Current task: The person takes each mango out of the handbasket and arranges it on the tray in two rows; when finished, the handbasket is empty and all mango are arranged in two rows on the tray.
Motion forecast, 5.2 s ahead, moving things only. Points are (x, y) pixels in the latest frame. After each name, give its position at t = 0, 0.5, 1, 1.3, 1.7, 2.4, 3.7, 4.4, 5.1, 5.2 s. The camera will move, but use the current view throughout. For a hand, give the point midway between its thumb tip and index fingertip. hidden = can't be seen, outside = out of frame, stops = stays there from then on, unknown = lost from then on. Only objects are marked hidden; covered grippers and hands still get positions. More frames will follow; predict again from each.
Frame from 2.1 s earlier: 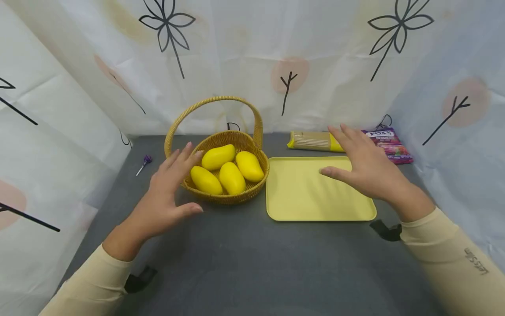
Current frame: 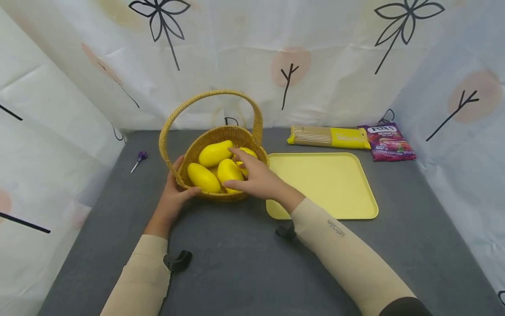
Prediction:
yellow mango: (230, 175) (226, 174) (225, 172) (225, 169) (233, 163) (273, 157) (299, 164) stops
right hand: (224, 165) (222, 172) (223, 171) (223, 168) (231, 164) (272, 157) (299, 161) (302, 159) (304, 155) (304, 152)

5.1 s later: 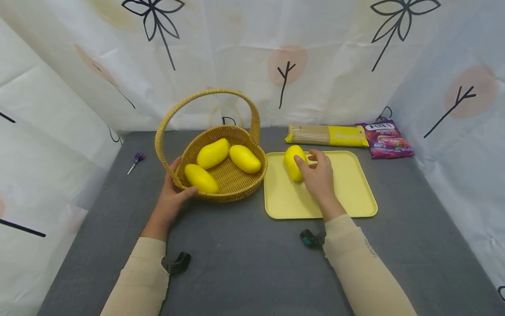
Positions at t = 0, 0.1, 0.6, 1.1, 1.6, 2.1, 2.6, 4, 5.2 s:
yellow mango: (200, 179) (200, 179) (200, 179) (200, 179) (200, 179) (200, 179) (200, 179) (206, 161) (251, 157)
right hand: (302, 153) (302, 151) (302, 141) (290, 147) (251, 167) (216, 164) (201, 166) (205, 158) (254, 156)

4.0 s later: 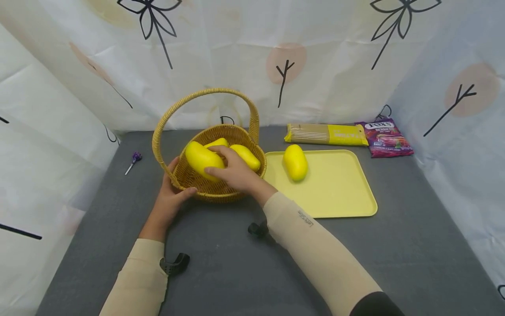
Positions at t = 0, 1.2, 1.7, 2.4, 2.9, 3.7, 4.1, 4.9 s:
yellow mango: (204, 162) (250, 157) (285, 156) (324, 151) (325, 158) (323, 163) stops
right hand: (203, 158) (254, 156) (289, 155) (328, 147) (331, 155) (328, 158) (327, 160) (331, 157)

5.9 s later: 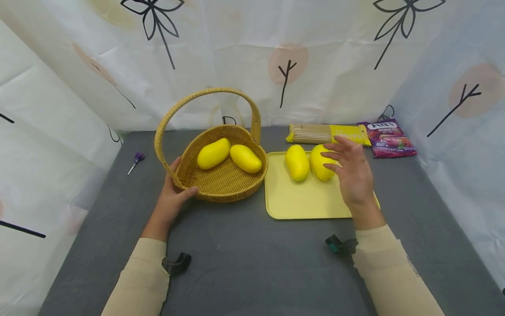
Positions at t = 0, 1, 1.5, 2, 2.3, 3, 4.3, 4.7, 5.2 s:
yellow mango: (246, 159) (246, 159) (246, 159) (238, 156) (234, 158) (231, 160) (249, 154) (266, 169) (281, 189)
right hand: (343, 139) (243, 161) (230, 156) (230, 159) (233, 157) (233, 158) (250, 155) (266, 170) (283, 188)

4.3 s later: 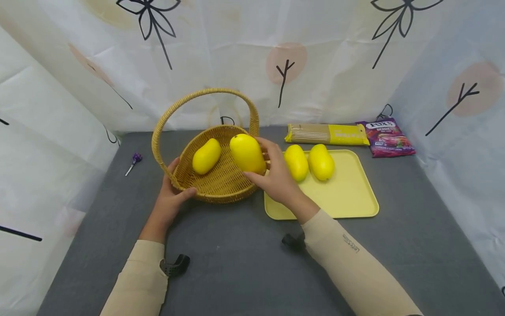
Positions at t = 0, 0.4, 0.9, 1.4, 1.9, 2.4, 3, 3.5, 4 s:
yellow mango: (248, 154) (265, 169) (280, 189) (291, 191) stops
right hand: (248, 155) (265, 170) (282, 189) (292, 192) stops

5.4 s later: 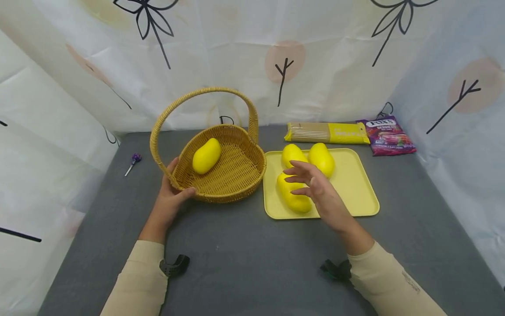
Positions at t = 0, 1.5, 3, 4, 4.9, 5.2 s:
yellow mango: (206, 155) (206, 155) (208, 167) (206, 173) (226, 169) (252, 178)
right hand: (297, 170) (200, 159) (208, 169) (203, 172) (225, 170) (250, 179)

